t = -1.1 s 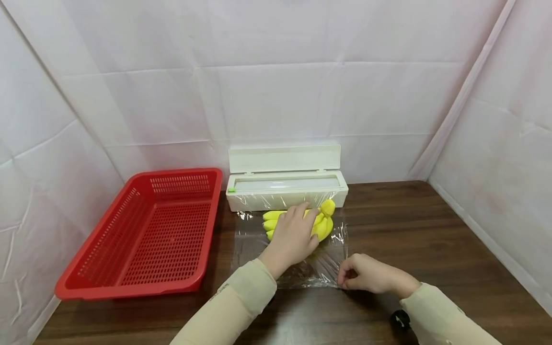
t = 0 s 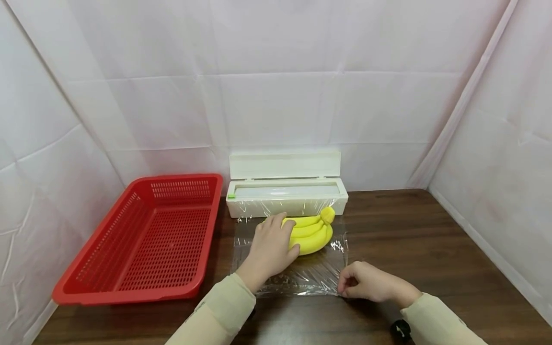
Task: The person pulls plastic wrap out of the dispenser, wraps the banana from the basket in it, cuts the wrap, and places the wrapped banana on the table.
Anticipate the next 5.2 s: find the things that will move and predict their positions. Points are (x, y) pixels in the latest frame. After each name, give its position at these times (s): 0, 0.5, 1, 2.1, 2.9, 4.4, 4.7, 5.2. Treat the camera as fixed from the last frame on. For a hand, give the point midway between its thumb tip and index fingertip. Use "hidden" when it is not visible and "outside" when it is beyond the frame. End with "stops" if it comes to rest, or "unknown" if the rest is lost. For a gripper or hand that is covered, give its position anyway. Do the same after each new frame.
left hand: (298, 231) (291, 233) (287, 231) (270, 238) (267, 266) (247, 288) (247, 286) (248, 281)

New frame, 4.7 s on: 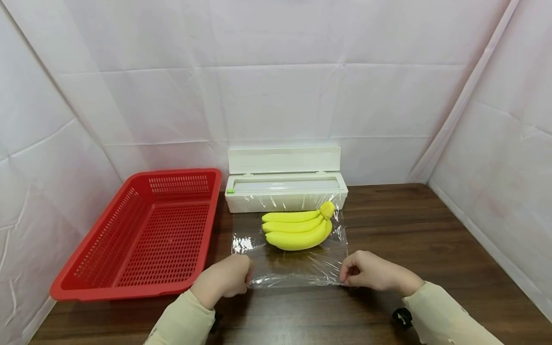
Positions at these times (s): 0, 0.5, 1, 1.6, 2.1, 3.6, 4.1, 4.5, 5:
clear plastic wrap sheet: (291, 256) (291, 254) (291, 253) (291, 251) (292, 248) (291, 229) stops
left hand: (246, 282) (248, 277) (250, 269) (249, 255) (248, 248) (244, 213) (247, 214) (253, 222) (256, 230)
right hand: (344, 279) (344, 274) (344, 268) (347, 262) (347, 254) (339, 216) (334, 218) stops

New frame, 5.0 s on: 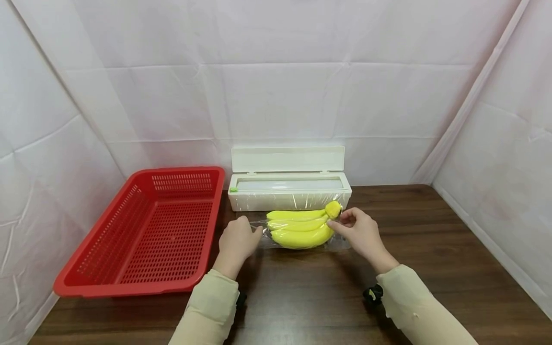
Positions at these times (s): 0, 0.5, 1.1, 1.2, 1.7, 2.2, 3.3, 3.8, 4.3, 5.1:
clear plastic wrap sheet: (294, 229) (294, 229) (293, 228) (293, 229) (293, 227) (293, 221) (293, 215) (292, 215) (291, 212) (293, 206)
left hand: (259, 229) (258, 225) (264, 221) (266, 221) (291, 233) (306, 241) (303, 238) (301, 236) (297, 231) (297, 222)
right hand: (335, 220) (332, 217) (332, 216) (332, 215) (331, 215) (332, 215) (315, 229) (307, 233) stops

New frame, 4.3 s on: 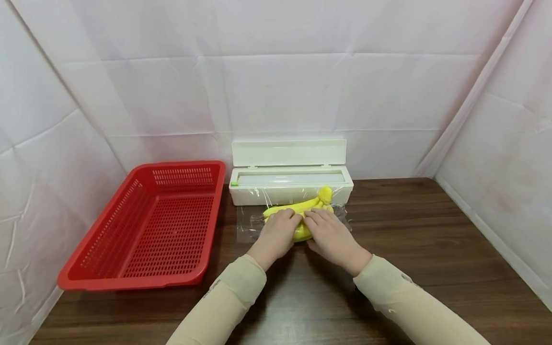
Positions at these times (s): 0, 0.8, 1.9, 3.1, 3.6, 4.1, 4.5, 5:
yellow banana bunch: (301, 219) (300, 216) (301, 215) (297, 222) (296, 227) (296, 228) (296, 230) (296, 234)
left hand: (298, 225) (298, 217) (297, 222) (293, 228) (291, 232) (291, 235) (291, 237) (291, 240)
right hand: (307, 227) (305, 225) (305, 217) (304, 225) (303, 230) (303, 232) (303, 234) (303, 238)

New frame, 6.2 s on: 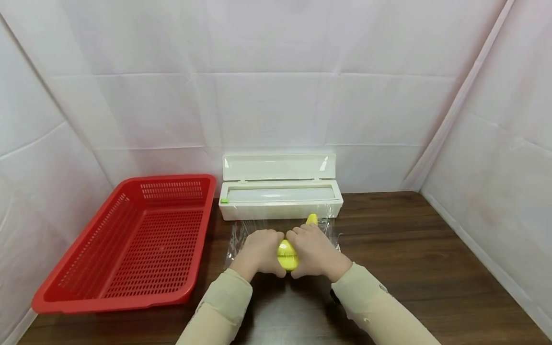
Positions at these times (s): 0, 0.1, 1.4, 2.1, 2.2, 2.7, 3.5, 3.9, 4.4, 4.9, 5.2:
left hand: (284, 257) (283, 258) (282, 261) (282, 264) (282, 264) (285, 259) (288, 252) (289, 245) stops
right hand: (295, 255) (294, 256) (294, 260) (294, 263) (294, 263) (294, 262) (296, 254) (296, 252) (292, 250) (289, 241) (295, 238)

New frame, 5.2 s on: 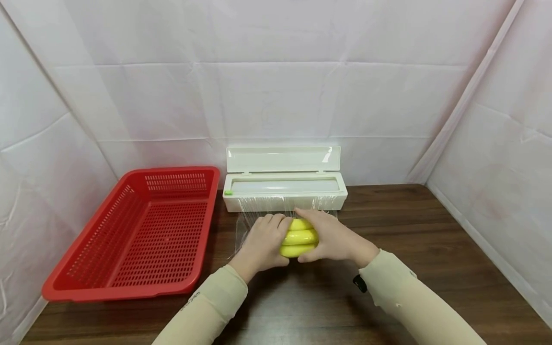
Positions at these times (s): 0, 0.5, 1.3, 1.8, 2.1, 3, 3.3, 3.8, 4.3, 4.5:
right hand: (299, 231) (302, 234) (299, 234) (297, 235) (297, 233) (294, 233) (293, 233) (292, 232) (291, 226) (292, 222)

